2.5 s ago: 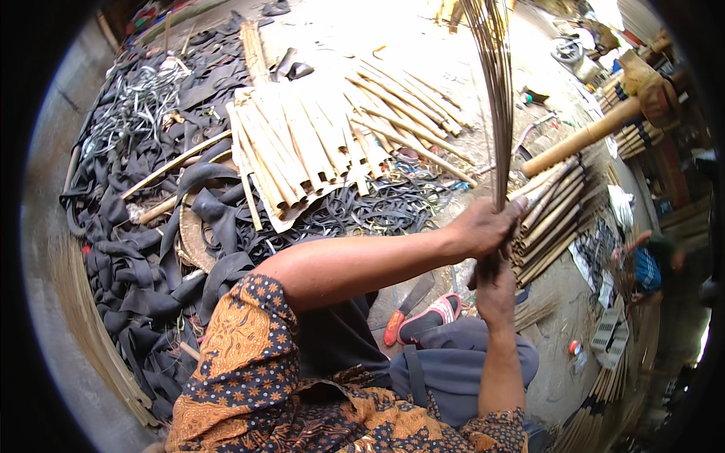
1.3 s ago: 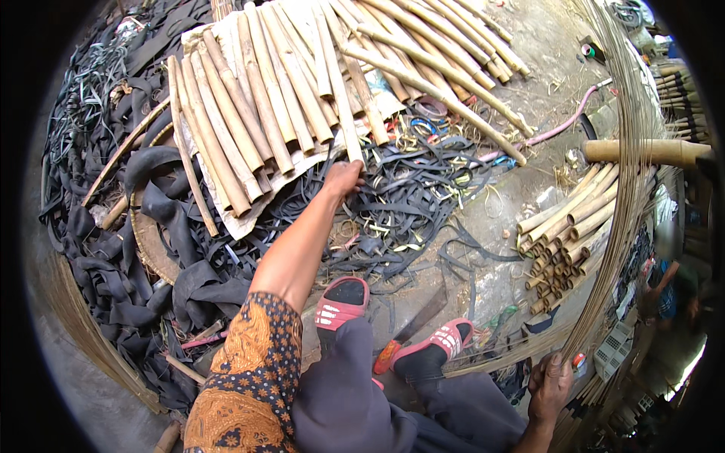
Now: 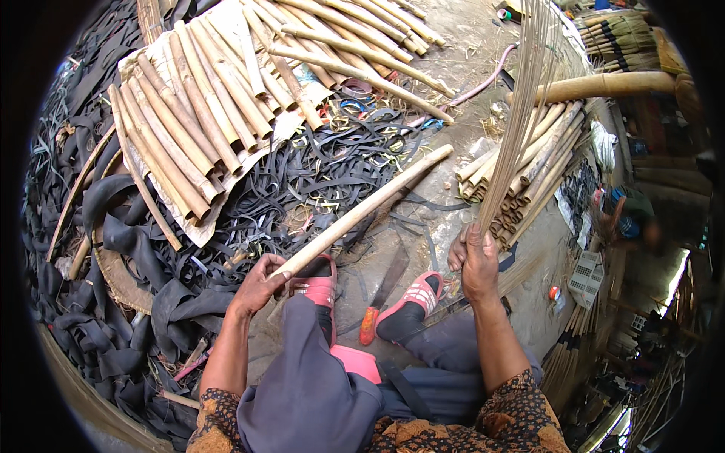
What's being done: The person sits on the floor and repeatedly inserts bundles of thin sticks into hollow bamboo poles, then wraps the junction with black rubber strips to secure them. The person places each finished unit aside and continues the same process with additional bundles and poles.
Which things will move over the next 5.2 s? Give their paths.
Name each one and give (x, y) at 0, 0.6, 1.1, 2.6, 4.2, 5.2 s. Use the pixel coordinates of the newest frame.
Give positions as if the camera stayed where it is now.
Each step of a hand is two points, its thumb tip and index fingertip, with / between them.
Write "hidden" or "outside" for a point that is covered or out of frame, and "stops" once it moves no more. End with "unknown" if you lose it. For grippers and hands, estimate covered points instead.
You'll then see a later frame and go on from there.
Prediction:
bundle of thin sticks: (522, 119) (430, 75) (266, 89) (152, 250) (299, 329) (335, 298)
hollow bamboo pole: (360, 212) (294, 240) (328, 248) (355, 264) (414, 197) (415, 201)
left hand: (289, 273)/(288, 265) (186, 235)/(199, 231) (289, 214)/(291, 213) (259, 233)/(234, 203) (361, 279)/(349, 284) (361, 285)/(355, 270)
right hand: (476, 223)/(464, 242) (411, 209)/(405, 223) (346, 222)/(358, 223) (266, 243)/(267, 230) (358, 253)/(349, 261) (352, 253)/(350, 250)

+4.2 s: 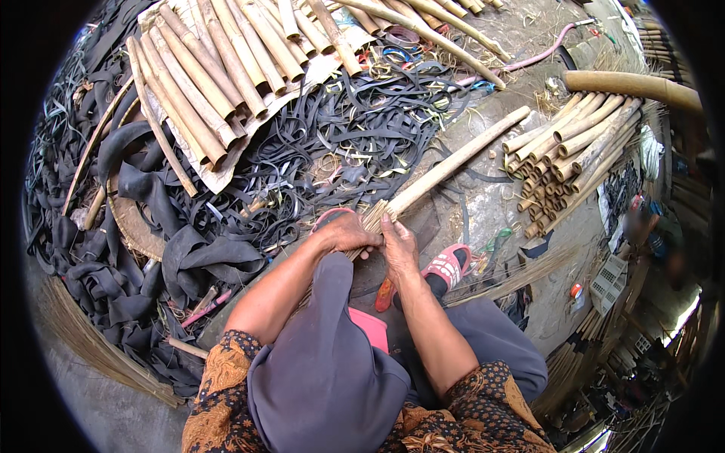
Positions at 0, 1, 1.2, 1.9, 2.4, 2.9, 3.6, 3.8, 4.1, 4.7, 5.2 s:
bundle of thin sticks: (310, 289) (354, 259) (298, 260) (289, 267) (292, 267) (291, 267) (290, 266) (289, 265) (288, 264) (288, 266) (273, 271)
hollow bamboo pole: (455, 161) (455, 165) (455, 166) (449, 168) (451, 163) (452, 163) (449, 166) (448, 166) (447, 168) (447, 166) (441, 168)
left hand: (385, 243)/(372, 247) (384, 249)/(381, 231) (382, 247)/(377, 224) (383, 247)/(365, 237) (380, 245)/(369, 232) (377, 246)/(365, 234) (378, 249)/(367, 233) (374, 249)/(366, 240) (376, 253)/(369, 247) (371, 253)/(357, 244) (368, 256)/(362, 257)
right hand: (386, 214)/(375, 221) (379, 213)/(377, 209) (378, 212)/(379, 206) (383, 209)/(379, 209) (388, 222)/(392, 217) (393, 210)/(392, 201) (401, 220)/(386, 226) (421, 214)/(388, 212) (413, 216)/(373, 215) (378, 217)/(380, 217) (367, 231)/(362, 223)

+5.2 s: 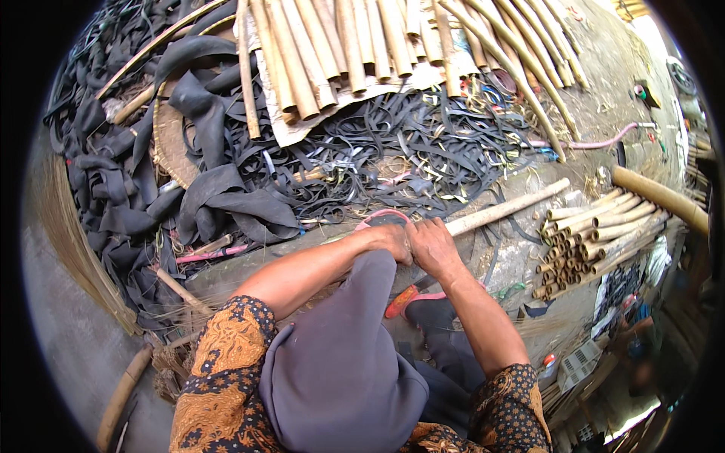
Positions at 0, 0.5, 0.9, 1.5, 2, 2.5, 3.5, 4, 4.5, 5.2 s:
bundle of thin sticks: (306, 245) (281, 257) (280, 258) (284, 260) (292, 250) (291, 252) (294, 244) (287, 244) (274, 246) (345, 281)
hollow bamboo pole: (498, 212) (491, 214) (488, 216) (489, 214) (487, 214) (492, 210) (496, 206) (499, 205) (493, 196) (552, 261)
black rubber strip: hidden hidden hidden (424, 165) (497, 234) (414, 232) (403, 224) (403, 223) (405, 240) (419, 270)
left hand: (403, 264)/(396, 262) (394, 253)/(387, 249) (394, 260)/(384, 254) (391, 258)/(386, 250) (393, 252)/(385, 242) (394, 221)/(387, 219) (387, 221)/(386, 214) (393, 223)/(390, 216) (391, 224)/(384, 216) (420, 299)/(417, 288)
right hand: (413, 241)/(412, 232) (410, 226)/(410, 207) (389, 156)/(388, 134) (427, 172)/(432, 176) (511, 242)/(503, 237) (418, 237)/(409, 242) (408, 225)/(400, 240) (409, 221)/(397, 234) (410, 258)/(398, 256) (431, 242)/(435, 242)

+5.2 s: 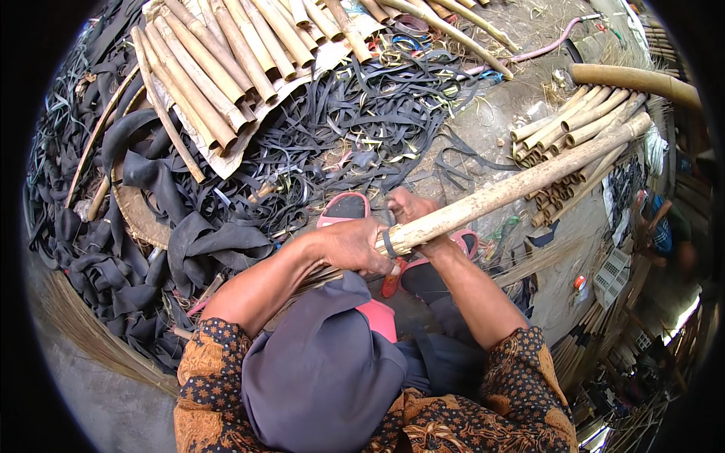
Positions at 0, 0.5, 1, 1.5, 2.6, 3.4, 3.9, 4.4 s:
bundle of thin sticks: (312, 280) (277, 259) (281, 263) (276, 263) (274, 263) (270, 264) (308, 280) (270, 264)
hollow bamboo pole: (521, 185) (481, 147) (465, 145) (457, 129) (477, 143) (444, 134) (496, 158) (461, 143)
black rubber strip: (389, 242) (377, 208) (373, 209) (378, 221) (369, 206) (359, 216) (382, 225) (369, 209)
left hand: (391, 272)/(386, 262) (375, 223)/(369, 206) (367, 223)/(363, 211) (362, 215)/(361, 205) (364, 218)/(361, 205) (363, 215)/(356, 208) (380, 254)/(375, 242) (380, 229)/(367, 215)
right hand: (390, 211)/(395, 209) (400, 198)/(408, 202) (387, 205)/(380, 219) (409, 259)/(409, 272) (360, 187)/(369, 191) (376, 267)/(380, 271) (407, 233)/(407, 232) (391, 207)/(395, 207)

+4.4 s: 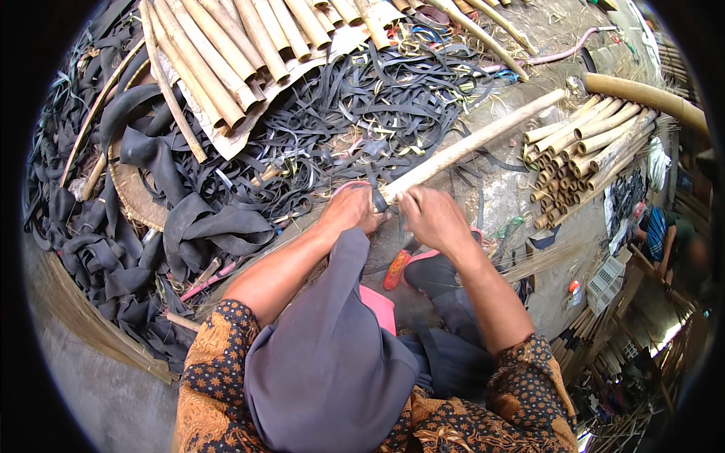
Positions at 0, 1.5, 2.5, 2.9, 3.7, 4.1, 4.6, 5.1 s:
bundle of thin sticks: (272, 251) (316, 276) (275, 254) (267, 257) (318, 266) (272, 254) (269, 254) (264, 259)
hollow bamboo pole: (476, 140) (535, 196) (463, 149) (467, 139) (511, 157) (471, 144) (462, 152) (460, 147)
black rubber strip: (378, 199) (393, 244) (383, 205) (376, 209) (391, 216) (386, 183) (382, 202) (379, 196)
left hand: (388, 221)/(375, 205) (399, 272)/(394, 268) (376, 220)/(367, 203) (380, 213)/(369, 203) (407, 244)/(391, 236) (375, 220)/(366, 197) (383, 217)/(368, 190) (378, 203)/(362, 189)
right hand: (402, 199)/(405, 200) (400, 200)/(402, 199) (393, 216)/(388, 221) (390, 287)/(393, 295) (402, 208)/(405, 200) (388, 168)/(380, 188) (397, 213)/(391, 225) (408, 238)/(409, 258)

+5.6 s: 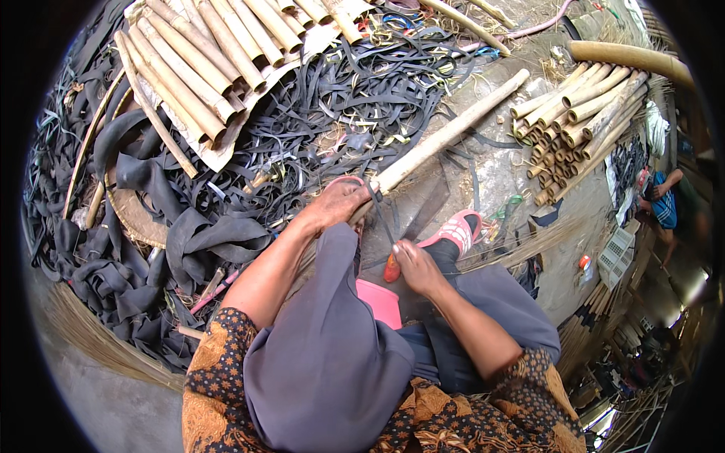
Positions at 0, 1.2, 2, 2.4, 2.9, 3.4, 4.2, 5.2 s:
bundle of thin sticks: (297, 277) (284, 254) hidden hidden hidden (73, 298) (690, 184) (649, 155)
hollow bamboo pole: (453, 130) (458, 135) (457, 133) (458, 135) (458, 128) (454, 111) (574, 217) (587, 173)
black rubber strip: (375, 197) (375, 197) (372, 197) (375, 199) (371, 185) (508, 180) (648, 189) (631, 157)
left hand: (376, 188)/(367, 205) (379, 210)/(364, 201) (379, 199)/(363, 200) (382, 206)/(357, 187) (383, 183)/(371, 183) (228, 200)/(215, 159) (542, 327)/(584, 317) (501, 267)/(519, 229)
right hand: (395, 247)/(396, 253) (388, 199)/(390, 194) (377, 214)/(387, 209) (389, 209)/(400, 203) (456, 205)/(462, 198) (590, 238)/(619, 226) (473, 266)/(467, 269) (543, 193)/(555, 189)

